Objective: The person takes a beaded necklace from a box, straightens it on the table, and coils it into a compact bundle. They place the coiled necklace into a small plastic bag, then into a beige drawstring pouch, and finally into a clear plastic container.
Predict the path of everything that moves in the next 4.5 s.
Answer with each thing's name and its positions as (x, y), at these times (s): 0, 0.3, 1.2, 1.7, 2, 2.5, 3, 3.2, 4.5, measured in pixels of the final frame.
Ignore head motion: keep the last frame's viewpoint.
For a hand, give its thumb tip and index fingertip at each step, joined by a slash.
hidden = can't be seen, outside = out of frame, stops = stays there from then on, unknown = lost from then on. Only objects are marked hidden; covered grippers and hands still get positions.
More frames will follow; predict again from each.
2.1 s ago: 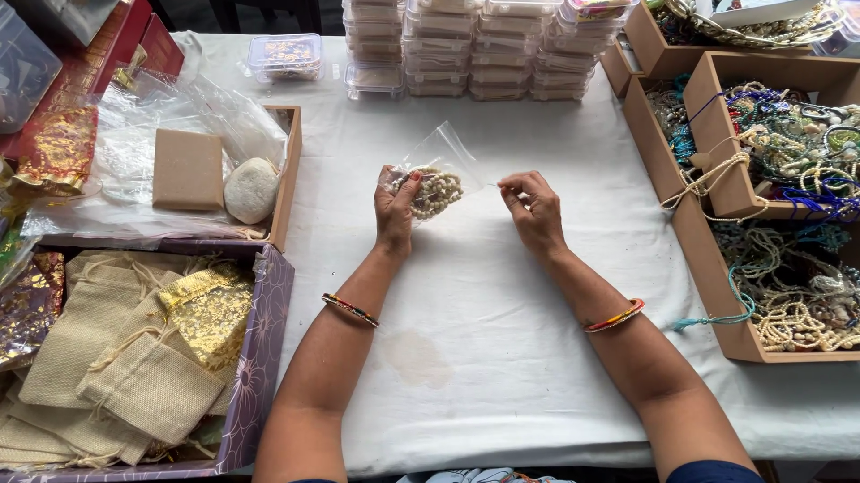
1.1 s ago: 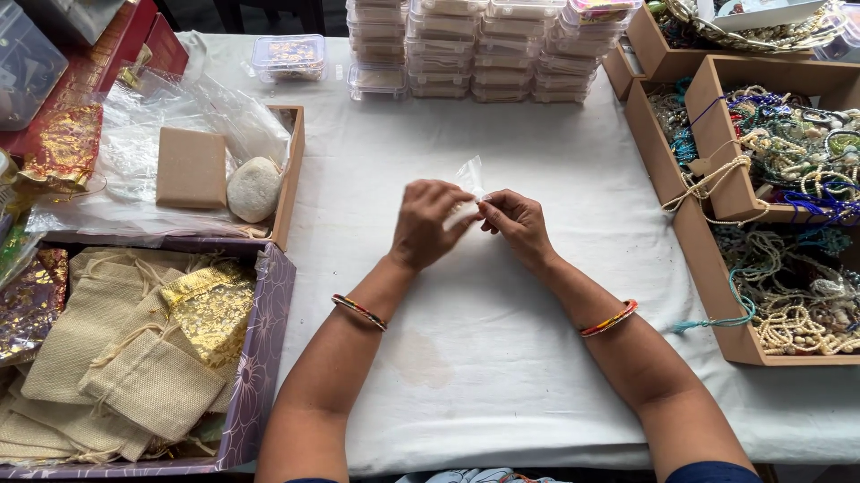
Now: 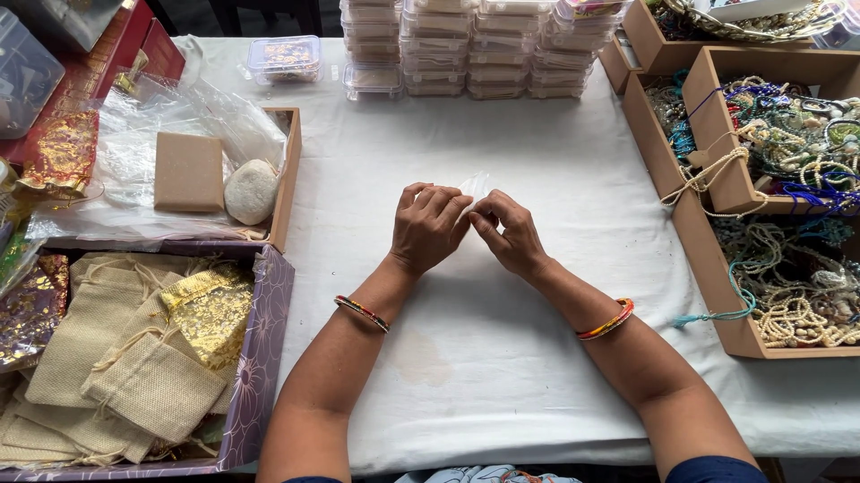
small clear plastic bag with coiled bead necklace: (470, 193) (442, 195) (466, 214) (470, 219) (453, 214) (456, 206) (463, 220) (465, 219) (462, 230)
left hand: (473, 211)/(469, 194) (447, 185)/(444, 185) (458, 200)/(457, 199) (460, 211)/(468, 198) (445, 203)/(452, 198) (450, 210)/(454, 189) (456, 206)/(455, 189) (452, 200)/(449, 185) (84, 289)/(66, 275)
right hand: (473, 215)/(479, 223) (465, 259)/(473, 269) (483, 204)/(480, 196) (483, 204)/(480, 200) (471, 221)/(466, 212) (475, 208)/(473, 199) (464, 213)/(451, 192) (462, 209)/(446, 197) (468, 206)/(452, 200)

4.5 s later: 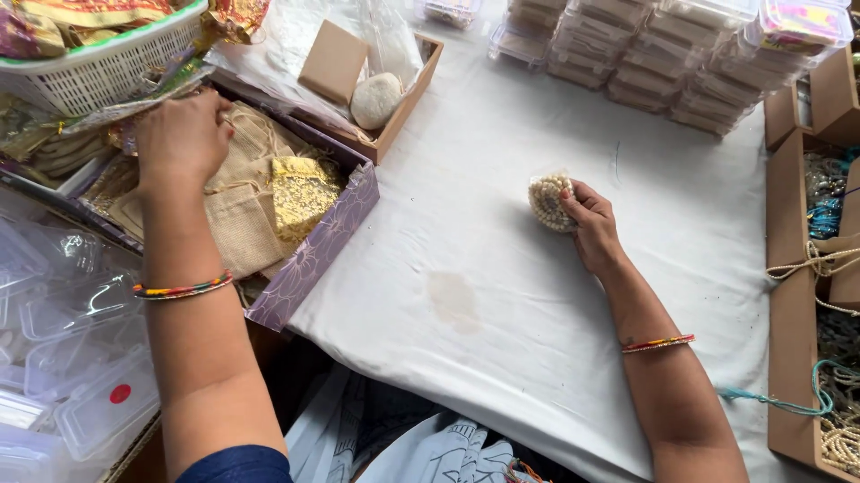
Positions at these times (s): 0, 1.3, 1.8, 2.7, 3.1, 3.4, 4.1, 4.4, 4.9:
small clear plastic bag with coiled bead necklace: (551, 201) (620, 181) (603, 177) (555, 201) (555, 201) (562, 194) (548, 176) hidden hidden
beige drawstring pouch: hidden (541, 146) (544, 151) (528, 153) (539, 141) (543, 142) (541, 133) (564, 153) (559, 166)
left hand: (231, 126)/(223, 110) (518, 170)/(527, 166) (539, 173)/(540, 171) (554, 188)/(547, 182) (551, 187)/(555, 184) (549, 189)/(555, 185) (545, 160)/(513, 130) (557, 174)/(539, 146) (550, 196)/(550, 154)
right hand: (564, 190)/(551, 180) (629, 177)/(620, 165) (618, 184)/(610, 170) (558, 201)/(562, 204) (579, 194)/(580, 192) (577, 193)/(588, 179) (540, 203)/(565, 168) (558, 201)/(569, 185) (562, 206)/(568, 188)

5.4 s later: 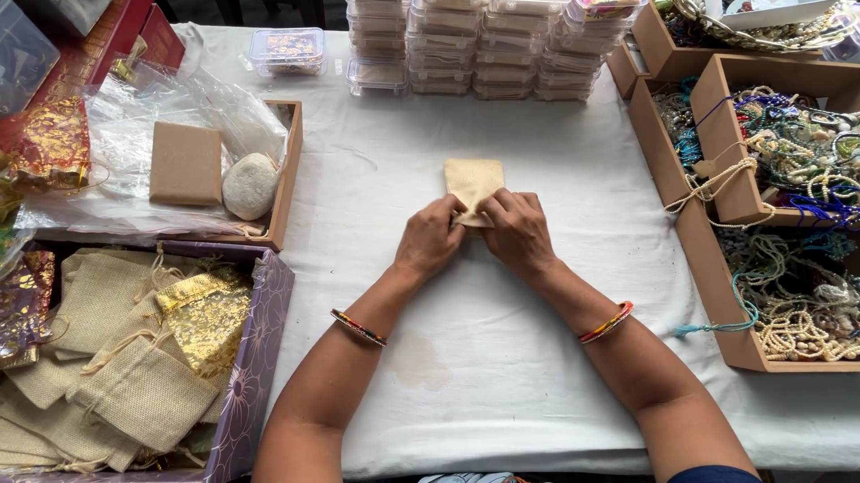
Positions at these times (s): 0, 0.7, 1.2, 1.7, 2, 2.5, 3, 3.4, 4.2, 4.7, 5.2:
beige drawstring pouch: (474, 190) (468, 200) (467, 200) (470, 200) (467, 199) (466, 198) (467, 197) (468, 197) (472, 215) (467, 211) (476, 218)
left hand: (457, 220)/(455, 207) (454, 222)/(452, 220) (461, 205)/(456, 212) (483, 245)/(471, 230) (475, 244)/(470, 231) (469, 234)/(466, 227) (470, 230)/(462, 223) (474, 243)/(464, 220) (460, 215)/(463, 208) (471, 212)/(464, 181) (476, 226)/(472, 208)
right hand: (471, 221)/(482, 208) (468, 240)/(474, 207) (484, 220)/(481, 211) (501, 223)/(503, 221) (485, 225)/(486, 222) (475, 232)/(476, 228) (472, 230)/(471, 212) (475, 241)/(470, 205) (479, 229)/(473, 218) (484, 208)/(476, 196) (493, 200)/(488, 188)

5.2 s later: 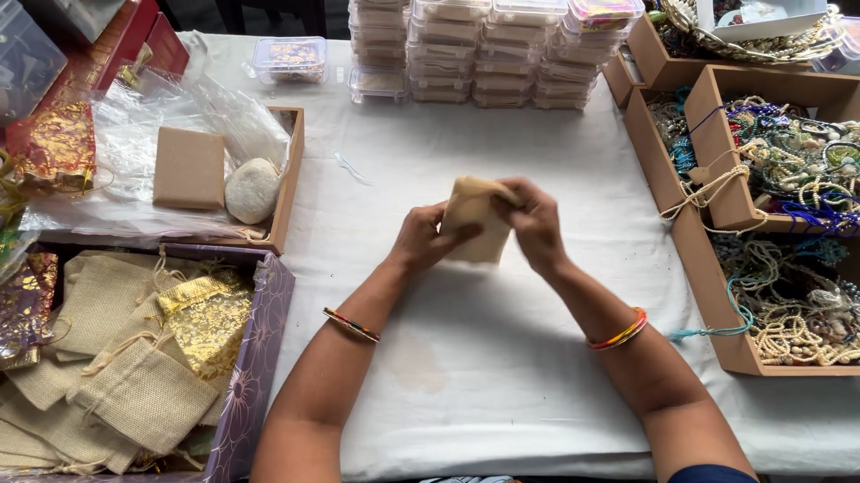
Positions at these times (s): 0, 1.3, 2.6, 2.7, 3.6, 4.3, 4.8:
left hand: (478, 228)/(473, 211) (450, 225)/(455, 208) (445, 263)/(448, 247) (442, 261)/(444, 249) (461, 230)/(467, 215) (459, 252)/(462, 241) (462, 254)/(462, 225)
right hand: (495, 202)/(490, 191) (477, 239)/(467, 232) (477, 265)/(480, 255) (479, 265)/(481, 255) (462, 258)/(454, 254) (473, 248)/(472, 235) (469, 258)/(473, 251)

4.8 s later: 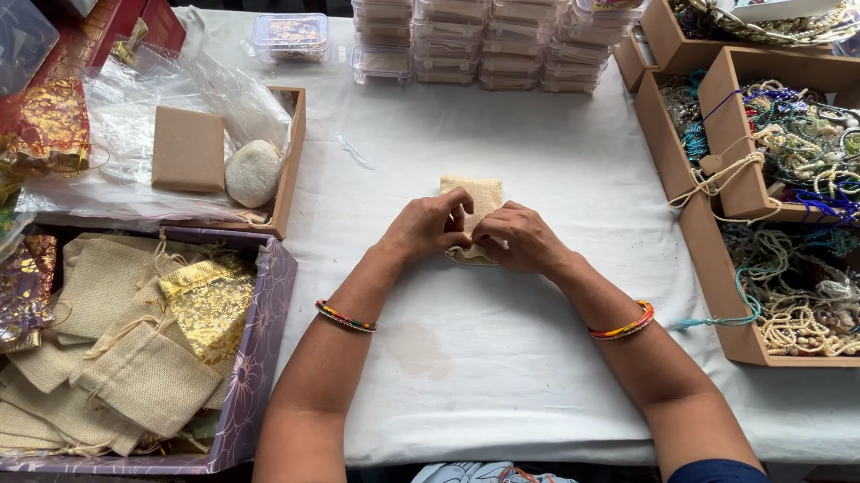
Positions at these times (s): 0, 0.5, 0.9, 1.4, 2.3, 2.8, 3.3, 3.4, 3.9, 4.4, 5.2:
beige drawstring pouch: (473, 213) (472, 209) (471, 210) (478, 219) (473, 208) (477, 219) (475, 210) (475, 210) (480, 211) (501, 222) (498, 222)
left hand: (468, 243)/(468, 214) (467, 236)/(464, 214) (473, 240)/(455, 235) (472, 215)/(469, 218) (482, 222)/(468, 203) (474, 229)/(467, 214) (473, 213)/(457, 207) (473, 211)/(456, 208) (475, 198)/(460, 181) (491, 211)/(477, 207) (489, 211)/(474, 192)
right hand: (475, 248)/(479, 240) (477, 255)/(473, 238) (476, 248)/(473, 239) (488, 213)/(480, 217) (478, 224)/(483, 218) (479, 222)/(485, 216) (487, 214)/(490, 177) (487, 215)/(488, 176) (491, 216)/(482, 178) (508, 198)/(497, 189) (494, 207)/(480, 200)

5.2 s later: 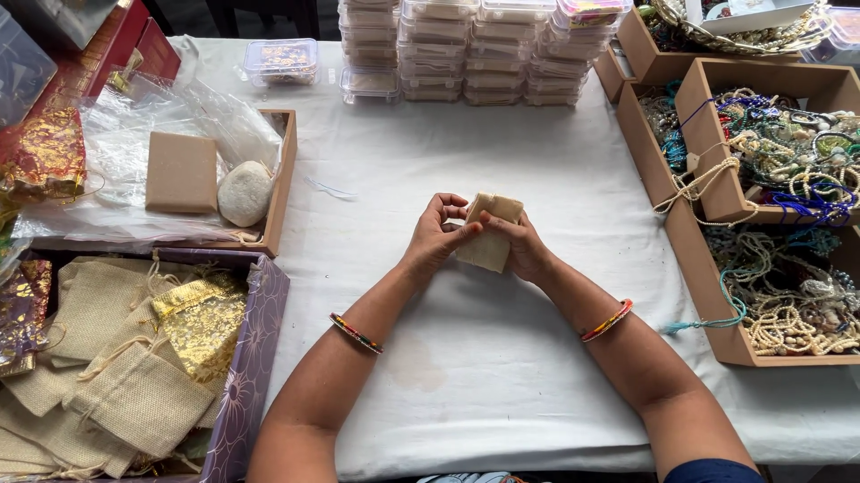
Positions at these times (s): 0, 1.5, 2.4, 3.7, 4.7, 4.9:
beige drawstring pouch: (489, 232) (468, 237) (472, 213) (469, 229) (457, 210) (461, 212)
left hand: (480, 221)/(466, 204) (468, 220)/(460, 225) (459, 218)/(464, 198) (472, 231)/(461, 209) (451, 207)/(431, 174) (453, 210)/(452, 191)
right hand: (484, 217)/(471, 211) (478, 209)/(475, 207) (468, 224)/(467, 204) (488, 197)/(481, 207) (473, 209)/(468, 195) (475, 208)/(464, 204)

